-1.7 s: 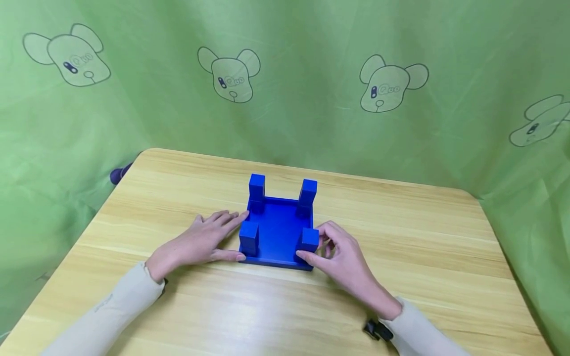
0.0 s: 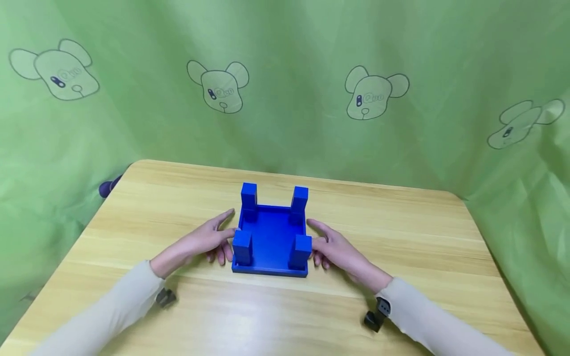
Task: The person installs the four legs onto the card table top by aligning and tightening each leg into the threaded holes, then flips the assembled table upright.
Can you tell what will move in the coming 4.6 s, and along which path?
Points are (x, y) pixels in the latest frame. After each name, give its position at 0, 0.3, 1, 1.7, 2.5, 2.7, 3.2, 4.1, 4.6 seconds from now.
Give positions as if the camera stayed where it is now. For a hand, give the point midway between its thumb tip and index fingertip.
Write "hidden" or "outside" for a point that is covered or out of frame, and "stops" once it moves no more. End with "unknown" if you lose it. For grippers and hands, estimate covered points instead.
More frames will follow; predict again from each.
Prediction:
small blue table: (272, 236) (272, 236) (272, 235) (275, 233) (285, 224) (284, 233) (279, 228) (282, 223) (284, 225)
left hand: (251, 219) (258, 220) (254, 219) (252, 204) (255, 215) (253, 211) (246, 212) (256, 213) (262, 214)
right hand: (322, 230) (317, 230) (319, 230) (324, 225) (340, 229) (338, 220) stops

